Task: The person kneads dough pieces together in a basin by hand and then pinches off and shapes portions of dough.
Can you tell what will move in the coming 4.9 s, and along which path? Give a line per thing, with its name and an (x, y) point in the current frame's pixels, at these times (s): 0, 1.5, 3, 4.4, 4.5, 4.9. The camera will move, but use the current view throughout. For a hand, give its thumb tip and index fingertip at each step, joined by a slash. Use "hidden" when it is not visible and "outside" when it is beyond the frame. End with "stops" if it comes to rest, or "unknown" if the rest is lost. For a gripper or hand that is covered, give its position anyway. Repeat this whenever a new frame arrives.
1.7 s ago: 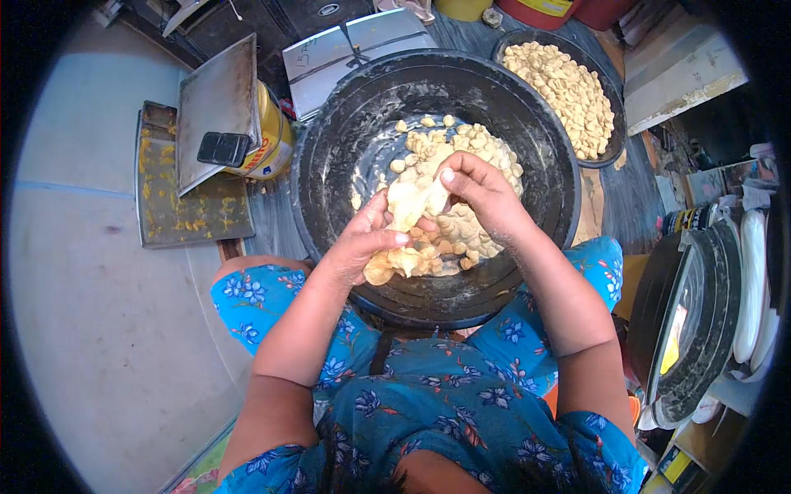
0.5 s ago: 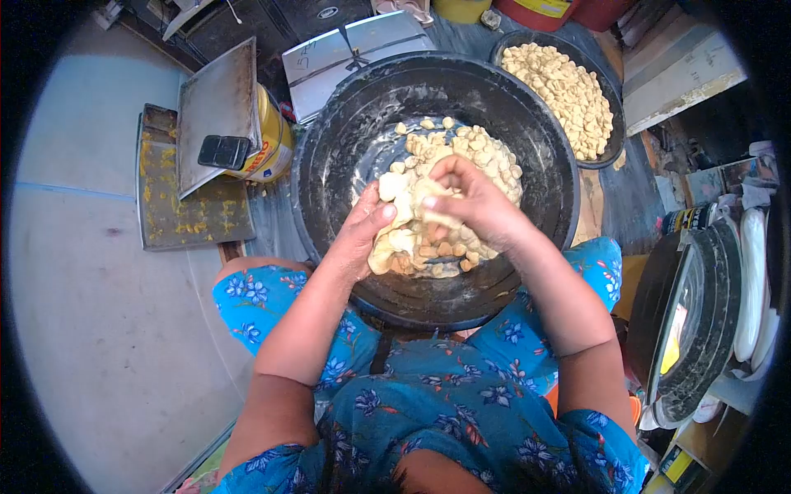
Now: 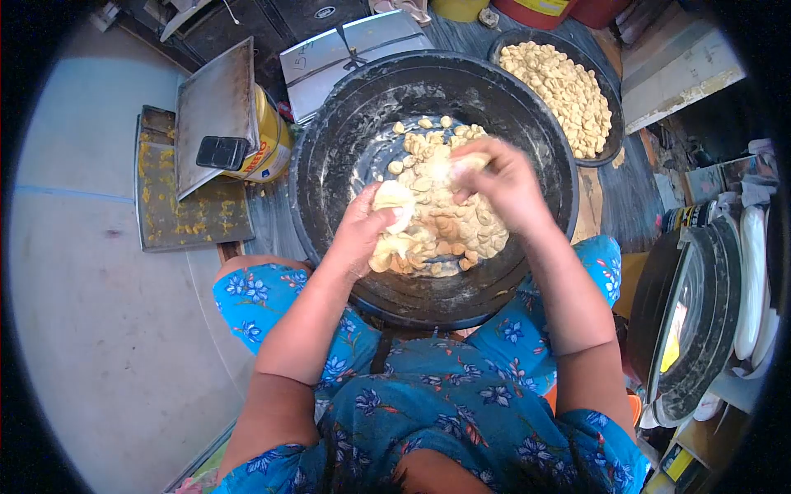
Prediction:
lump of pale dough: (392, 220) (392, 247) (416, 211) (405, 216) (405, 216) (414, 213)
left hand: (399, 208)/(399, 186) (364, 180)/(400, 177) (407, 203)/(417, 200) (403, 215)/(398, 193) (396, 214)/(396, 195) (413, 221)/(411, 214)
right hand: (459, 168)/(452, 160) (409, 231)/(407, 211) (424, 203)/(418, 187) (414, 231)/(401, 199) (415, 226)/(410, 200) (430, 206)/(443, 189)

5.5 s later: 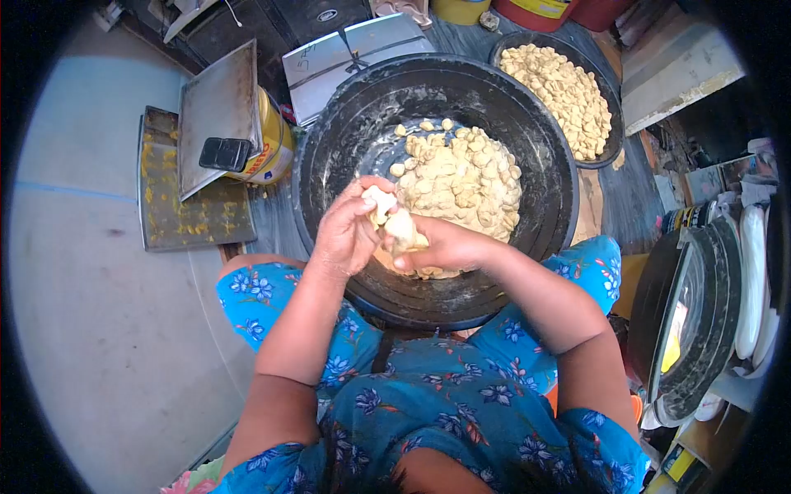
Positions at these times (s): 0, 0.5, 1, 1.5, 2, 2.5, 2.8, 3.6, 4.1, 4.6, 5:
lump of pale dough: (395, 225) (413, 201) (417, 193) (415, 195) (402, 200) (369, 192) (402, 213) (409, 221) (401, 216) (405, 217) (388, 219)
left hand: (367, 201)/(387, 188) (368, 205)/(377, 186) (386, 211)/(391, 181) (409, 209)/(408, 178) (391, 215)/(397, 170) (366, 181)/(366, 163) (391, 188)/(406, 180) (417, 208)/(425, 199) (408, 213)/(404, 199) (412, 210)/(413, 200) (389, 200)/(395, 195)
right hand: (398, 266)/(385, 233) (414, 232)/(400, 176) (430, 189)/(432, 169) (426, 187)/(429, 154) (425, 202)/(418, 166) (446, 173)/(446, 157) (419, 208)/(416, 180) (426, 194)/(420, 170) (420, 199)/(417, 169) (421, 196)/(416, 181) (480, 133)/(470, 139)

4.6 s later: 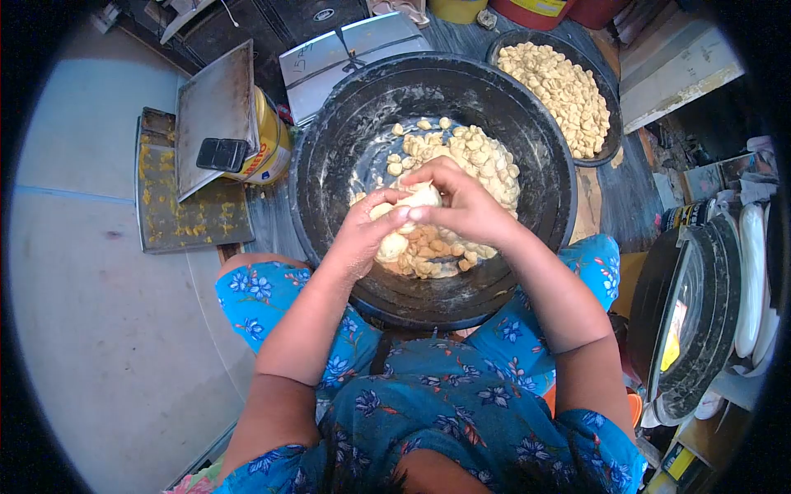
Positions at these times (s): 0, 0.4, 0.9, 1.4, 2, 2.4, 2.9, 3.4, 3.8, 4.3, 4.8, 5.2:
lump of pale dough: (400, 217) (384, 219) (384, 220) (352, 209) (397, 227) (400, 231) (414, 199) (367, 208) (381, 199) (394, 197) (396, 188) (399, 194)
left hand: (408, 210)/(409, 200) (385, 201)/(391, 195) (383, 202)/(395, 193) (339, 190)/(353, 174) (403, 209)/(396, 175) (413, 233)/(401, 174) (389, 236)/(407, 212) (361, 213)/(375, 190) (380, 207)/(380, 175) (405, 222)/(398, 178) (385, 200)/(387, 175) (395, 204)/(393, 191)
right hand: (416, 196)/(411, 181) (476, 132)/(466, 138) (432, 175)/(426, 160) (507, 120)/(490, 112) (409, 218)/(397, 195) (417, 215)/(406, 193) (460, 152)/(454, 143) (520, 114)/(496, 113) (468, 148)/(462, 143) (415, 219)/(405, 201) (445, 168)/(443, 154) (421, 193)/(413, 185)

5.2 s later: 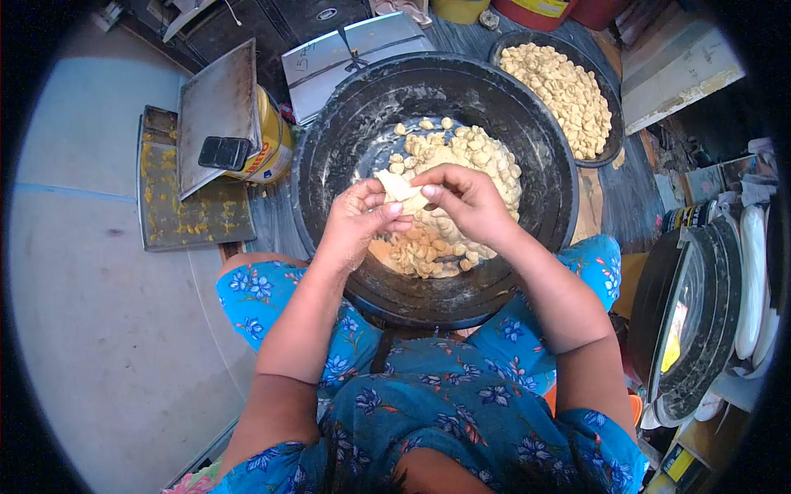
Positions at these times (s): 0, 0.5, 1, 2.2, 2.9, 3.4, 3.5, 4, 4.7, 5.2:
lump of pale dough: (402, 193) (408, 198) (416, 190) (353, 193) (359, 200) hidden hidden hidden hidden hidden
left hand: (398, 203)/(396, 190) (402, 209)/(398, 203) (398, 201)/(398, 188) (349, 177)/(360, 169) (355, 175)/(350, 159) (347, 317)/(370, 280) (386, 466)/(426, 441) outside (198, 463)/(195, 445) (196, 315)/(200, 310)
right hand: (424, 192)/(416, 184) (408, 209)/(397, 191) (425, 183)/(414, 178) (457, 164)/(455, 153) (442, 177)/(427, 180) (454, 183)/(449, 168) (458, 184)/(454, 168) (471, 198)/(469, 176) (437, 257)/(461, 259) (414, 254)/(423, 267)

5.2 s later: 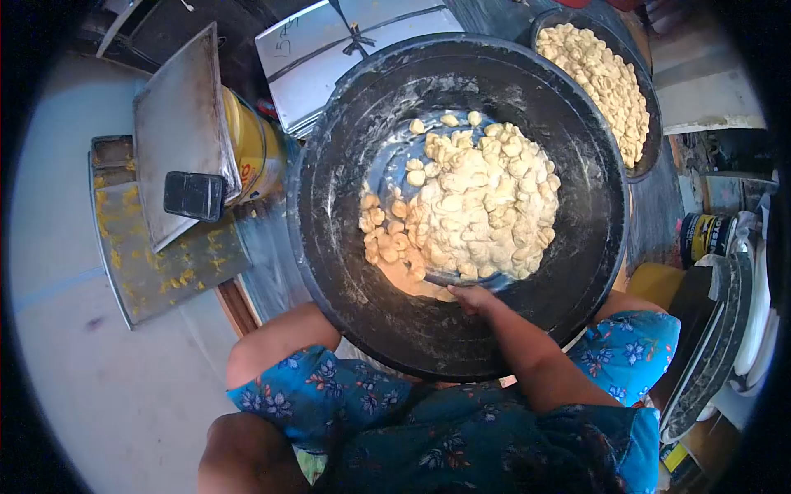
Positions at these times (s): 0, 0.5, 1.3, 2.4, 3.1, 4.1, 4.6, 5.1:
heap of floured dough pieces: (472, 204) (467, 196) (459, 194) (480, 207) (500, 270) (480, 214) stops
left hand: outside outside/(271, 489) (296, 414)/(291, 395) (394, 340)/(400, 282) (425, 284)/(437, 229) (382, 282)/(381, 237) (396, 272)/(398, 227) (399, 268)/(402, 223)
right hand: (443, 287)/(451, 294) (413, 184)/(430, 176) (453, 163)/(456, 156) (406, 189)/(407, 167) (430, 260)/(422, 230) (450, 242)/(465, 205) (440, 210)/(454, 182) (457, 201)/(479, 177)

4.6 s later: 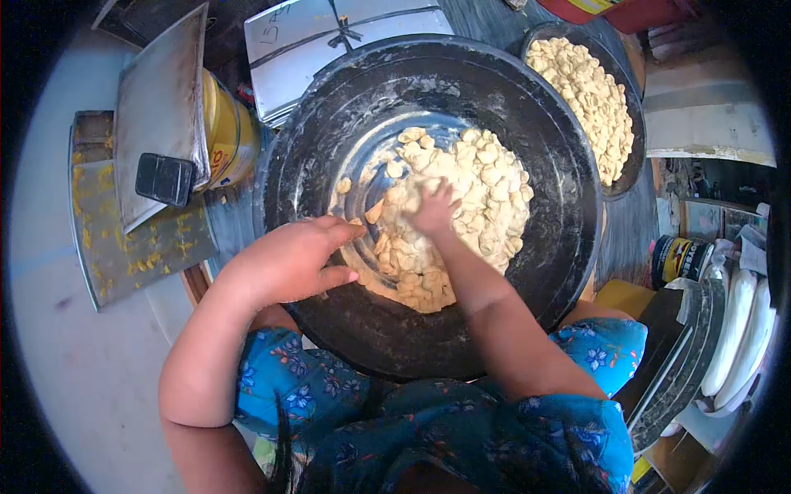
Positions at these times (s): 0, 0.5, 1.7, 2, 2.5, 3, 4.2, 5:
clump of stuck-together dough pieces: hidden hidden hidden (435, 241) (450, 292) (479, 379) (486, 358) (474, 350)
left hand: (351, 274)/(357, 229) (354, 271)/(361, 225) (359, 259)/(365, 210) (353, 281)/(359, 230) (386, 309)/(382, 256) (473, 387)/(494, 342) (472, 344)/(508, 303) (451, 377)/(490, 297)
right hand: (407, 211)/(425, 184) (425, 204)/(451, 181) (421, 264)/(414, 240) (426, 262)/(419, 249) (459, 316)/(449, 286) (507, 397)/(508, 378) (506, 387)/(518, 381) (515, 380)/(527, 379)

